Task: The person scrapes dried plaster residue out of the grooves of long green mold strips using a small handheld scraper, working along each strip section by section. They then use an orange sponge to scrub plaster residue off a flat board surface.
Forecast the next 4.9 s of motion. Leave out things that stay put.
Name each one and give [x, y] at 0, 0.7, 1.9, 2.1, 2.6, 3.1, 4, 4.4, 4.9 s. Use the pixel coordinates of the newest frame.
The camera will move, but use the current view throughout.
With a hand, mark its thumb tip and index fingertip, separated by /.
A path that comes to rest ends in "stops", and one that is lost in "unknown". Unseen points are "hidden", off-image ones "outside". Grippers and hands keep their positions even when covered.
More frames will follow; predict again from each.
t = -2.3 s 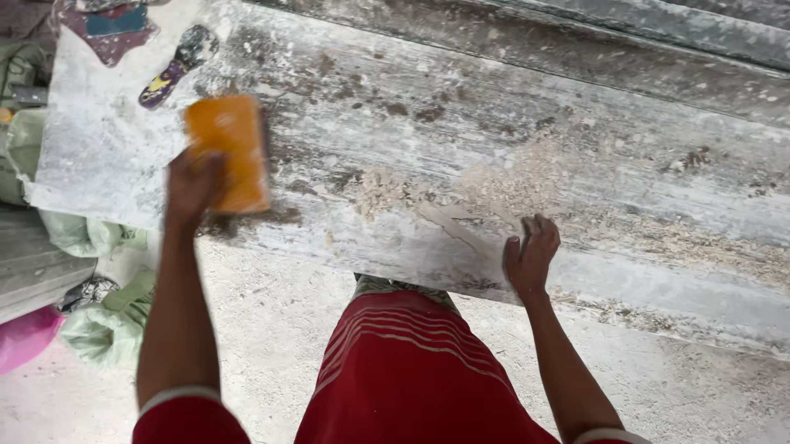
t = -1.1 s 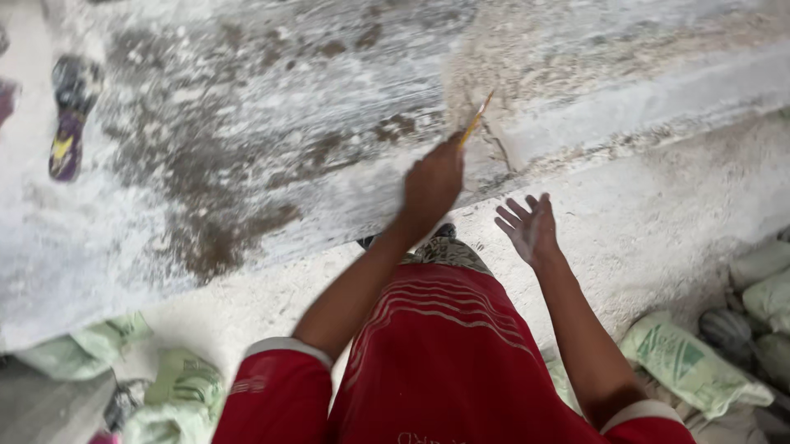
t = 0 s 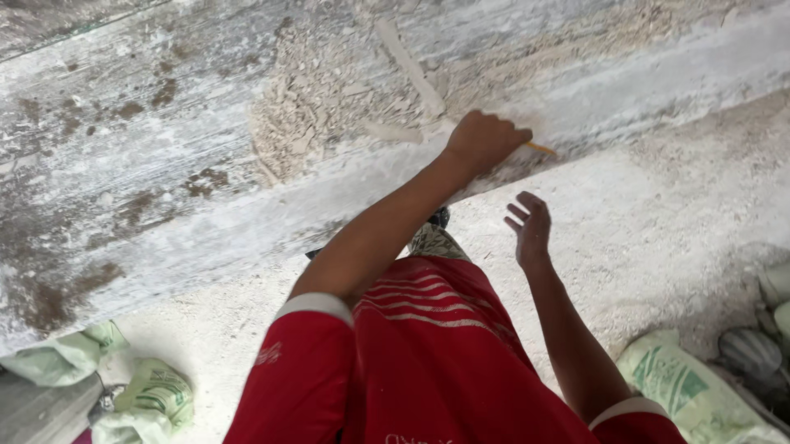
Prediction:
orange plastic scraper: [528, 144] [496, 164] [247, 114] [415, 13] [355, 5] outside outside [349, 164] [531, 31]
pile of beige plaster crumbs: [339, 92] [339, 92] [339, 92] [483, 29] [490, 32] [490, 32] outside outside outside
left hand: [502, 149]/[515, 143] [483, 180]/[496, 169] [241, 114]/[232, 92] [395, 48]/[391, 24] [352, 3]/outside outside [515, 15]/[504, 11] [357, 153]/[355, 149] [506, 70]/[515, 37]
right hand: [537, 193]/[522, 188] [597, 161]/[600, 156] [473, 113]/[497, 86] [475, 87]/[502, 63] [532, 85]/[550, 65] [662, 62]/[652, 54] outside [719, 90]/[712, 81] [688, 119]/[688, 106]

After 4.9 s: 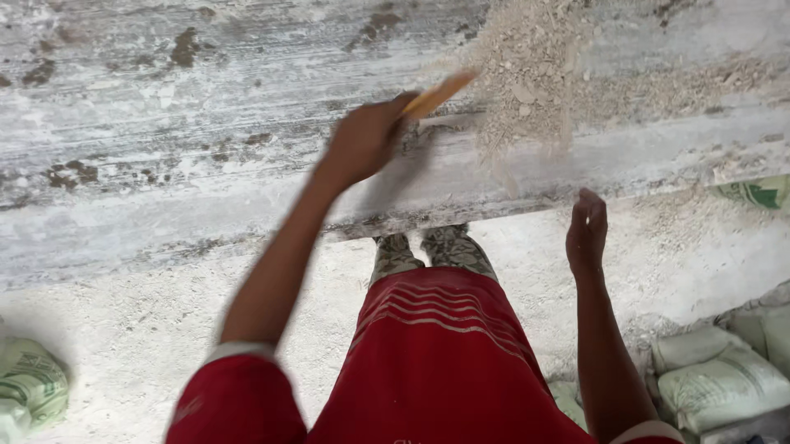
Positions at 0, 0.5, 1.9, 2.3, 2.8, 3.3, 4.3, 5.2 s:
orange plastic scraper: [432, 97] [427, 227] [424, 113] [620, 81] [386, 81] outside outside outside
pile of beige plaster crumbs: [531, 72] [531, 72] [531, 72] [619, 15] outside outside outside outside
left hand: [406, 128]/[418, 100] [428, 209]/[434, 206] [426, 113]/[403, 79] [605, 92]/[589, 67] [400, 72]/[380, 41] [449, 4]/outside outside outside
right hand: [577, 203]/[581, 190] [557, 240]/[555, 233] [612, 120]/[616, 101] [624, 125]/[634, 100] [637, 121]/[655, 97] [718, 135]/[718, 125] [769, 53]/[767, 42] outside

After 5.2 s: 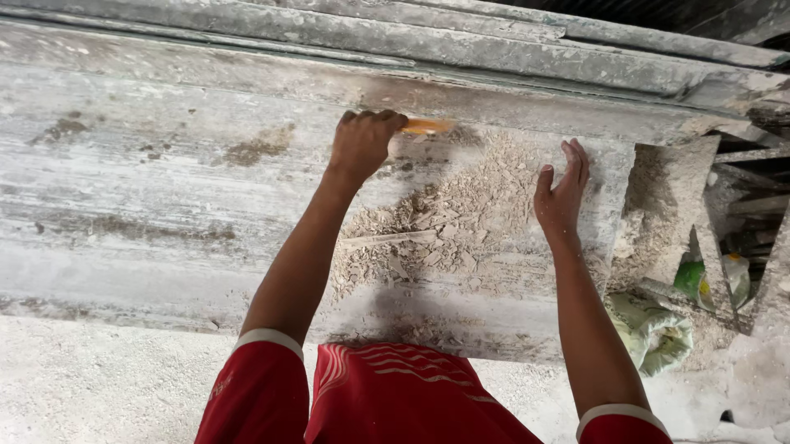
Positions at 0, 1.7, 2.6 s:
orange plastic scraper: [417, 126] [110, 296] [453, 325]
left hand: [382, 117]/[401, 115] [136, 298]/[139, 285] [476, 324]/[473, 324]
right hand: [552, 167]/[566, 149] [515, 339]/[537, 331] [520, 382]/[502, 362]

